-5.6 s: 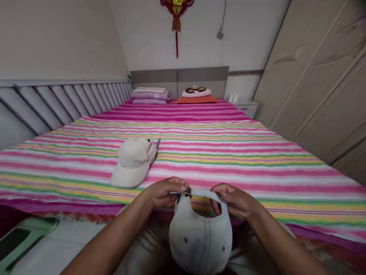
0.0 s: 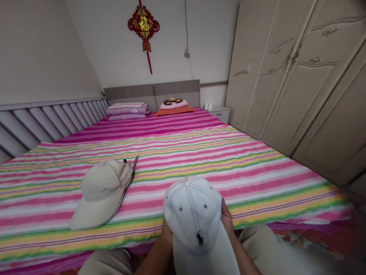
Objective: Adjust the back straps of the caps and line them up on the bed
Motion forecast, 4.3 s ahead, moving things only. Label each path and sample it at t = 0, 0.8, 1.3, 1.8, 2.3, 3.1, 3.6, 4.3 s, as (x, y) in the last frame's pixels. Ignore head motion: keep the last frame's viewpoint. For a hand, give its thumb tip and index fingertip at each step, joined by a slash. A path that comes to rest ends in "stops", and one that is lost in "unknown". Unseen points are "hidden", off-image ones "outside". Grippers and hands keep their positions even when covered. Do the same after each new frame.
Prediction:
pale blue-white cap with dark polo logo: (196, 222) (212, 209) (216, 207) (207, 200) (208, 185) (240, 157) (242, 159) (242, 161)
right hand: (217, 195)/(206, 195) (230, 189)/(220, 188) unknown

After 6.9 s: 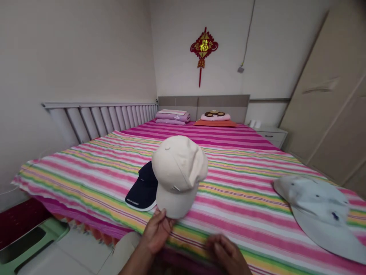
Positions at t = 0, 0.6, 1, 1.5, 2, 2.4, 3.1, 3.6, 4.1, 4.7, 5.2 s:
beige cap with three-stripe logo: (178, 173) (205, 227) (210, 251) outside outside outside outside outside outside outside outside
left hand: (167, 208)/(163, 195) (176, 234)/(180, 229) (174, 225)/(181, 216) (185, 241)/(193, 232) (199, 232)/(206, 226) (207, 231)/(206, 227) (222, 247)/(222, 253) (226, 255)/(228, 254) (229, 254)/(226, 249) (228, 271)/(229, 251) (228, 267)/(235, 253)

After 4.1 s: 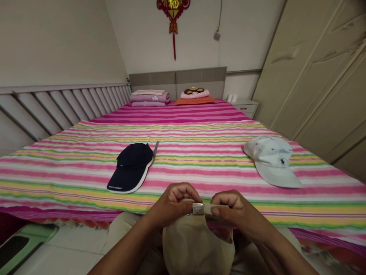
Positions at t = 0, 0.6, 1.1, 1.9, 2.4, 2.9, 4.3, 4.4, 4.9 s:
left hand: (199, 206)/(198, 203) (200, 218)/(202, 204) (200, 215)/(206, 204) (200, 213)/(209, 200) (199, 213)/(207, 201) (199, 211)/(207, 201) (198, 208)/(204, 198) stops
right hand: (210, 209)/(215, 219) (212, 207)/(216, 216) (213, 208)/(217, 217) (213, 209)/(217, 217) (209, 204)/(212, 209) (207, 204)/(211, 210) (207, 204)/(209, 208) (207, 204)/(207, 205) (205, 206)/(210, 211)

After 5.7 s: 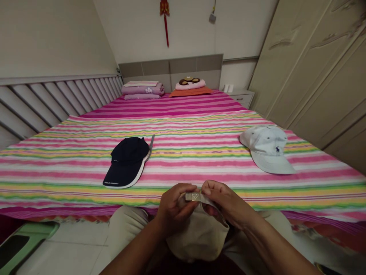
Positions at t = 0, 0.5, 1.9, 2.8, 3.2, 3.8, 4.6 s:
left hand: (197, 201)/(197, 188) (191, 193)/(196, 185) (193, 200)/(190, 200) (188, 200)/(186, 199) (191, 198)/(190, 199) (190, 196)/(189, 198) (187, 200)/(185, 190)
right hand: (203, 189)/(206, 198) (197, 196)/(204, 204) (198, 200)/(201, 194) (197, 194)/(199, 202) (197, 197)/(203, 205) (194, 196)/(198, 200) (195, 192)/(196, 197)

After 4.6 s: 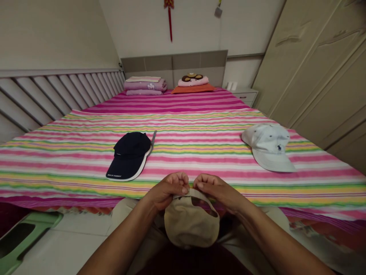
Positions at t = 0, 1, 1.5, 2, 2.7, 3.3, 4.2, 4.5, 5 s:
beige cap with three-stripe logo: (192, 220) (192, 217) (199, 209) (192, 211) (190, 201) (190, 194) (201, 191) (203, 188) (207, 176)
left hand: (188, 192)/(187, 183) (169, 182)/(175, 182) (160, 173)/(170, 177) unknown
right hand: (197, 185)/(197, 190) (212, 173)/(208, 179) (229, 175)/(223, 181) (225, 171)/(199, 174) (215, 171)/(205, 175) (218, 183)/(204, 184) (222, 172)/(206, 172) (234, 173)/(220, 169) (243, 181)/(223, 176)

